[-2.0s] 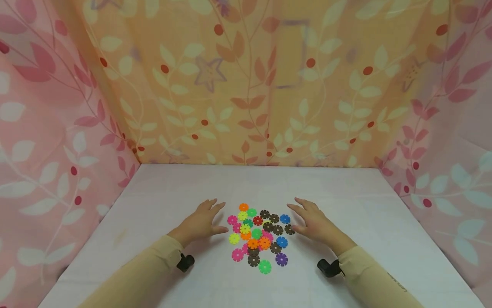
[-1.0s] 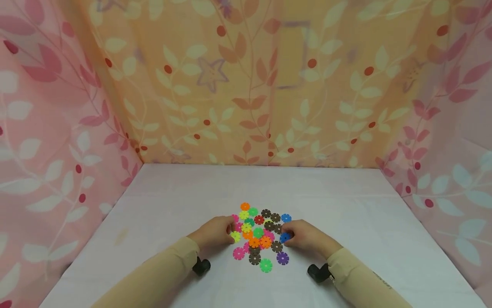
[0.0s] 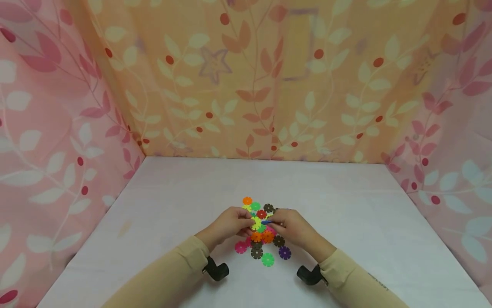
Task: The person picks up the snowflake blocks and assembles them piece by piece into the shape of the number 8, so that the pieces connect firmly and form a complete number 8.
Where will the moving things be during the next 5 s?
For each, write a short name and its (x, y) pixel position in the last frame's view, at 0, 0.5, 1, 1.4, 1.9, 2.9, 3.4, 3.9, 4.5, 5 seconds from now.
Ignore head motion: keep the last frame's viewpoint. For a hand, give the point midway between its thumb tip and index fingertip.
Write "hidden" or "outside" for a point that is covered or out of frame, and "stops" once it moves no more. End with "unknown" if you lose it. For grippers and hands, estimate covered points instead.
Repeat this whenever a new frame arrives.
blue snowflake block: (266, 222) (266, 222) (266, 223) (266, 223) (266, 222) (265, 224) (256, 220) (255, 214) stops
brown snowflake block: (279, 241) (279, 241) (279, 241) (279, 241) (279, 241) (279, 241) (277, 241) (271, 226) (265, 224) (264, 223)
right hand: (266, 228) (266, 228) (266, 228) (267, 229) (266, 228) (267, 225) (277, 243) (268, 232) (263, 228) (263, 228)

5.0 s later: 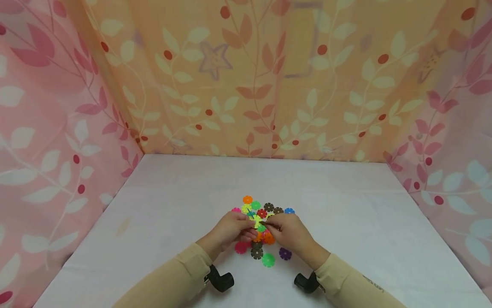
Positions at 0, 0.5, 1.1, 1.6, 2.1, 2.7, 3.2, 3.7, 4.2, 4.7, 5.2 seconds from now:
yellow snowflake block: (258, 221) (259, 221) (257, 223) (257, 231) (256, 234) (267, 245) (269, 245) (262, 242) (257, 242) (254, 241) (252, 239)
blue snowflake block: (251, 214) (253, 214) (252, 215) (259, 223) (257, 224) (264, 237) (262, 240) (254, 237) (256, 233) (254, 230) (255, 229)
brown snowflake block: (265, 223) (266, 223) (262, 226) (257, 241) (256, 244) (267, 243) (276, 242) (270, 243) (258, 252) (255, 249) (250, 245)
blue snowflake block: (289, 211) (289, 211) (290, 212) (290, 212) (286, 214) (263, 224) (279, 223) (283, 230) stops
brown snowflake block: (271, 219) (271, 219) (271, 219) (271, 219) (271, 219) (271, 219) (271, 219) (271, 219) (272, 222) (260, 231) (258, 233)
left hand: (256, 227) (255, 228) (252, 229) (253, 233) (258, 226) (261, 228) (262, 241) (255, 236) stops
right hand: (264, 228) (264, 228) (273, 221) (287, 216) (284, 216) (263, 227) (277, 224) (275, 222) (272, 222) (262, 232) (259, 236)

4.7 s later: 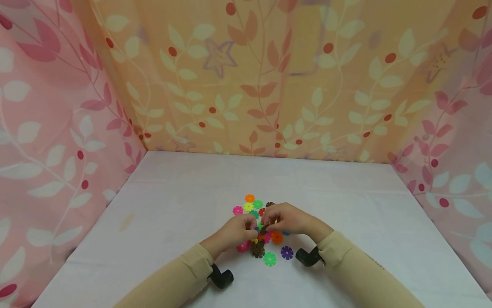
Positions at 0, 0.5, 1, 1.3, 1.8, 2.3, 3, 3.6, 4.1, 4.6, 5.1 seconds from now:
brown snowflake block: (263, 230) (261, 232) (265, 219) (265, 218) (264, 218) (263, 220) (263, 220) (259, 222) stops
yellow snowflake block: (273, 216) (273, 216) (273, 216) (273, 216) (273, 216) (273, 216) (273, 216) (273, 216) (274, 217) (265, 216) (263, 219)
left hand: (254, 236) (254, 233) (261, 230) (261, 230) (262, 230) (263, 228) (261, 225) stops
right hand: (264, 232) (262, 235) (265, 222) (267, 221) (265, 222) (264, 223) (272, 211) (280, 212) (273, 220) (265, 221) (265, 223)

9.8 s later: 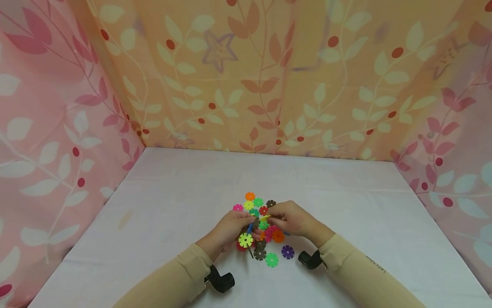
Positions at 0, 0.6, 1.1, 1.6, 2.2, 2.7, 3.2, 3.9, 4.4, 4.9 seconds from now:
yellow snowflake block: (245, 240) (246, 241) (246, 240) (254, 251) (251, 251) (250, 250) (249, 250) (248, 249) (245, 245) (245, 243)
blue snowflake block: (250, 229) (250, 230) (251, 230) (253, 240) (251, 240) (250, 239) (250, 238) (248, 237) (246, 234) (246, 233)
brown snowflake block: (251, 252) (250, 252) (253, 250) (262, 259) (259, 259) (257, 258) (257, 257) (255, 255) (252, 253) (252, 251)
brown snowflake block: (254, 222) (255, 224) (255, 225) (252, 232) (249, 233) (249, 231) (250, 231) hidden hidden hidden
light green snowflake block: (264, 224) (264, 224) (264, 224) (264, 224) (264, 222) (264, 214) (260, 211) stops
right hand: (266, 224) (263, 224) (262, 224) (258, 223) (263, 226) (263, 217) (260, 217) (262, 212) stops

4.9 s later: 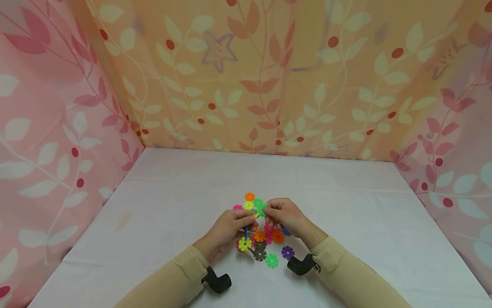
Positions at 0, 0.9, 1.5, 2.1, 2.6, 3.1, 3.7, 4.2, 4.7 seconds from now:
yellow snowflake block: (244, 244) (253, 253) (253, 251) (255, 247) (254, 245) (252, 250) (252, 254) (251, 258) (265, 265)
blue snowflake block: (246, 234) (251, 243) (249, 240) (249, 237) (248, 235) (247, 240) (248, 243) (247, 247) (261, 257)
brown snowflake block: (252, 252) (261, 257) (262, 254) (265, 250) (263, 248) (262, 253) (262, 258) (261, 263) (276, 267)
brown snowflake block: hidden (247, 233) (243, 230) (243, 228) (242, 226) (241, 230) (244, 233) (245, 238) (255, 247)
yellow snowflake block: (255, 216) (253, 225) (246, 222) (246, 218) (243, 217) (244, 221) (248, 224) (247, 229) (253, 237)
light green snowflake block: (260, 210) (257, 215) (251, 214) (249, 209) (246, 207) (248, 211) (253, 215) (252, 221) (254, 227)
pink snowflake block: (271, 228) (271, 228) (271, 228) (270, 229) (269, 228) (270, 222) (261, 211) (261, 216) (261, 220)
left hand: (255, 218) (259, 219) (250, 214) (250, 211) (248, 210) (248, 213) (252, 216) (252, 220) (259, 224)
right hand: (263, 214) (259, 217) (270, 227) (269, 229) (269, 229) (269, 220) (260, 213) (259, 219) (259, 222)

